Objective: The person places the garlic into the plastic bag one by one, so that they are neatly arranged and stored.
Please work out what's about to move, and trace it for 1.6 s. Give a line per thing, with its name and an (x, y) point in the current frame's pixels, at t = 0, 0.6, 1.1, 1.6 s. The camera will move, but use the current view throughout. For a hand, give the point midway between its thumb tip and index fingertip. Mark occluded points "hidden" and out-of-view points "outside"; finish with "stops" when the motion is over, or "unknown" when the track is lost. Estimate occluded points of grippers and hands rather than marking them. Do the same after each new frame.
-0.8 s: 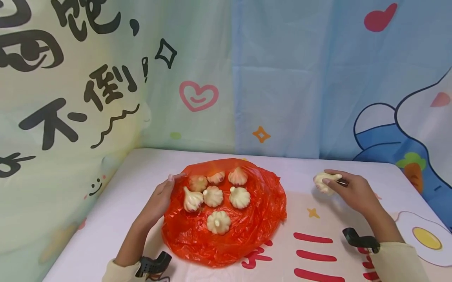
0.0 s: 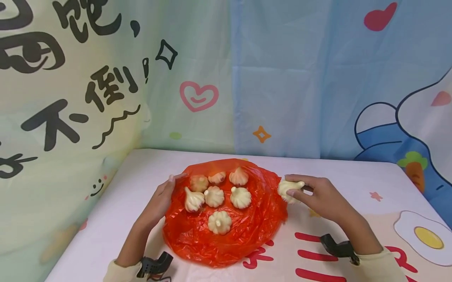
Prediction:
white garlic bulb: (288, 190) (260, 196) (244, 207) (237, 206)
right hand: (289, 185) (260, 190) (243, 201) (236, 201)

